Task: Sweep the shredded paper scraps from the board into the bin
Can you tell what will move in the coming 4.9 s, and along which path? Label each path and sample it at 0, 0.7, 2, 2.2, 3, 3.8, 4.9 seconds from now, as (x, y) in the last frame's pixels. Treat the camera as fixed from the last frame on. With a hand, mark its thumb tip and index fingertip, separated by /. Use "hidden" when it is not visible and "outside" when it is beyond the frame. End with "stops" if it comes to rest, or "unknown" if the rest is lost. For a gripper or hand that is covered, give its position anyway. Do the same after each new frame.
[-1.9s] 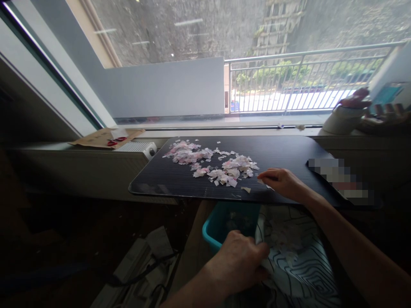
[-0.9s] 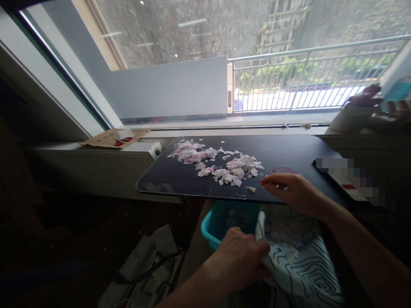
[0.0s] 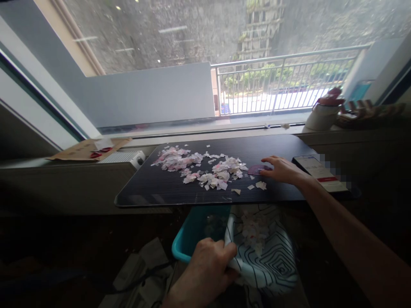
pink transparent protractor: (258, 169) (272, 183) (269, 190) (266, 197) (258, 179) (263, 171) (258, 174)
teal plastic bin: (203, 231) (204, 230) (200, 228) (201, 228) (201, 243) stops
left hand: (231, 270)/(230, 263) (232, 268)/(232, 261) (232, 264)/(230, 256) (233, 263)/(230, 255) (231, 255)/(232, 228) (173, 168)/(175, 171) (172, 176)/(173, 167)
right hand: (262, 172)/(262, 163) (275, 181)/(270, 177) (274, 191)/(268, 186) (273, 193)/(266, 188) (264, 179)/(258, 174) (266, 174)/(267, 170) (264, 176)/(262, 171)

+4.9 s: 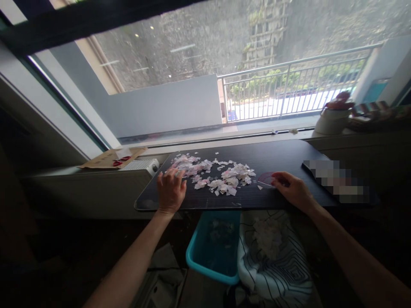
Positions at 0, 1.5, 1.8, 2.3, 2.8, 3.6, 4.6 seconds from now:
pink transparent protractor: (267, 180) (270, 191) (273, 192) (274, 202) (252, 191) (256, 200) (236, 205)
left hand: (185, 182)/(186, 173) (177, 184)/(172, 174) (177, 185)/(172, 175) (178, 185)/(174, 175) (178, 185)/(176, 175) (179, 179)/(175, 168) (182, 183)/(179, 171)
right hand: (273, 181)/(271, 176) (276, 190)/(272, 184) (279, 193)/(277, 188) (283, 203)/(280, 198) (264, 193)/(258, 188) (265, 204)/(260, 199) (245, 212)/(240, 208)

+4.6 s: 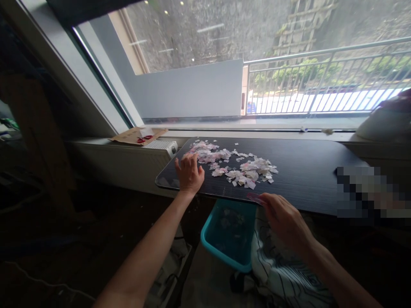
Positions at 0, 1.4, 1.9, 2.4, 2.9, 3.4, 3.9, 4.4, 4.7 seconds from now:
pink transparent protractor: (255, 198) (281, 180) (281, 179) (277, 179) (289, 187) (287, 190) (295, 202) (284, 192) (292, 200)
right hand: (265, 207)/(259, 202) (288, 182)/(283, 177) (289, 182)/(284, 176) (287, 183)/(280, 179) (298, 190)/(293, 186) (298, 194)/(293, 190) (305, 203)/(301, 200) (292, 194)/(288, 191) (302, 204)/(298, 200)

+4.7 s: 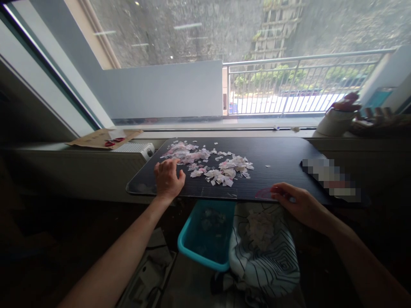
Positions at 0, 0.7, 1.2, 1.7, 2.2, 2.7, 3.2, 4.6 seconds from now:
pink transparent protractor: (265, 194) (259, 173) (255, 174) (255, 172) (262, 170) (262, 170) (251, 177) (270, 177)
shredded paper scraps: (211, 164) (211, 164) (212, 165) (212, 165) (213, 164) (220, 165) (214, 164) (211, 165)
left hand: (181, 171)/(180, 161) (182, 171)/(181, 161) (185, 167)/(181, 155) (186, 172)/(184, 161) (221, 185)/(223, 173) (216, 168)/(220, 169) (188, 171)/(191, 170) (182, 173)/(183, 170)
right hand: (274, 198)/(271, 194) (264, 175)/(260, 172) (261, 175)/(257, 173) (260, 175)/(257, 172) (267, 172)/(266, 169) (267, 173)/(265, 170) (257, 179)/(255, 174) (276, 180)/(273, 172)

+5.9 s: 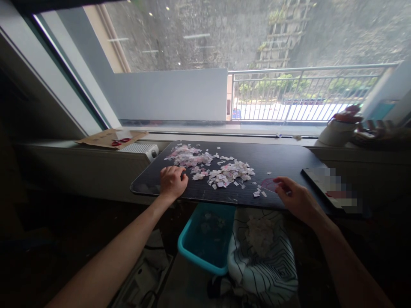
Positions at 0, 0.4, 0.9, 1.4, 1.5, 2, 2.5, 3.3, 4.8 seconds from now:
pink transparent protractor: (270, 185) (272, 192) (266, 197) (264, 202) (267, 201) (260, 196) (268, 179) (264, 189) (243, 189)
right hand: (276, 189)/(272, 182) (280, 196)/(276, 190) (273, 197)/(269, 194) (274, 202)/(269, 200) (276, 202)/(271, 200) (270, 195)/(266, 193) (274, 181)/(270, 177) (273, 193)/(269, 190) (250, 191)/(245, 190)

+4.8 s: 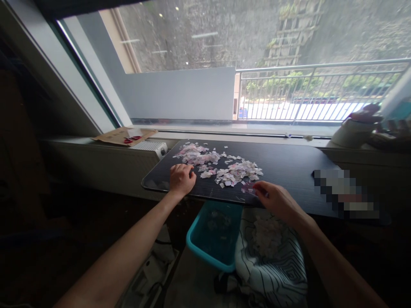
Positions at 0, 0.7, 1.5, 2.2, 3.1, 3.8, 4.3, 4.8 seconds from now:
pink transparent protractor: (251, 188) (249, 194) (253, 189) (258, 189) (263, 190) (249, 191) (248, 190) (274, 182)
left hand: (192, 173)/(194, 170) (192, 173)/(194, 170) (192, 173)/(194, 170) (193, 173)/(194, 170) (192, 173)/(194, 170) (192, 173)/(195, 170) (193, 172)/(195, 170) (234, 200)/(238, 195)
right hand: (259, 190)/(253, 189) (257, 195)/(252, 194) (261, 193)/(255, 192) (267, 193)/(263, 192) (272, 193)/(268, 193) (253, 195)/(248, 189) (258, 195)/(252, 190) (278, 186)/(277, 181)

